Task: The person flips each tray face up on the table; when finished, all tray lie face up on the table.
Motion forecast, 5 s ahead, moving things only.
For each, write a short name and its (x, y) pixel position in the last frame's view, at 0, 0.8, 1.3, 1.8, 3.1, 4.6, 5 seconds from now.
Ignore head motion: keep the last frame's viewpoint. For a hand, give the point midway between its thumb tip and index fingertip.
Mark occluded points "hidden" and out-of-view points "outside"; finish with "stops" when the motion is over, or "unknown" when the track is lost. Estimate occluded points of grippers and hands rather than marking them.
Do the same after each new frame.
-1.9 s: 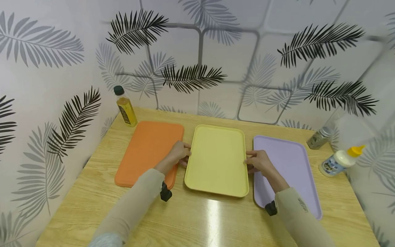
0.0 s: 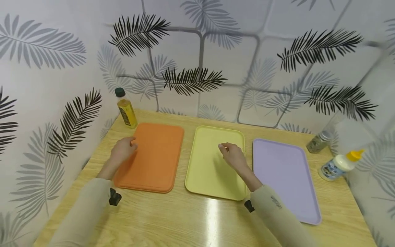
orange tray: (151, 156) (151, 156) (151, 157) (151, 156) (153, 155) (164, 149) (166, 147)
left hand: (143, 140) (139, 144) (140, 147) (140, 145) (141, 144) (150, 167) (153, 171)
right hand: (219, 144) (181, 144) (177, 147) (176, 149) (179, 143) (186, 132) (187, 130)

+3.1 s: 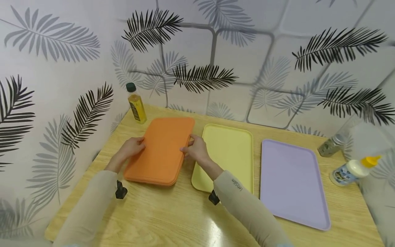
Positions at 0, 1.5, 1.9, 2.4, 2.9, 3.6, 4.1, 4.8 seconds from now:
orange tray: (161, 150) (172, 145) (175, 143) (174, 140) (172, 135) (171, 139) (166, 138) (157, 140)
left hand: (149, 139) (158, 163) (161, 166) (161, 166) (164, 160) (165, 151) (156, 149) (132, 143)
right hand: (187, 140) (194, 130) (195, 127) (191, 121) (183, 115) (178, 109) (186, 143) (185, 149)

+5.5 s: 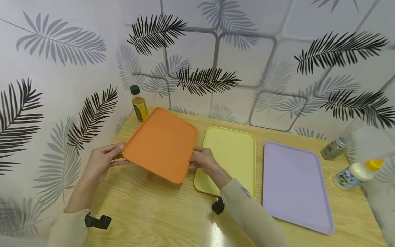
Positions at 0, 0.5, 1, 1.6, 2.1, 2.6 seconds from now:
orange tray: (162, 145) (163, 150) (164, 155) (165, 148) (166, 149) hidden
left hand: (132, 143) (141, 140) (146, 142) (149, 138) (150, 139) unknown

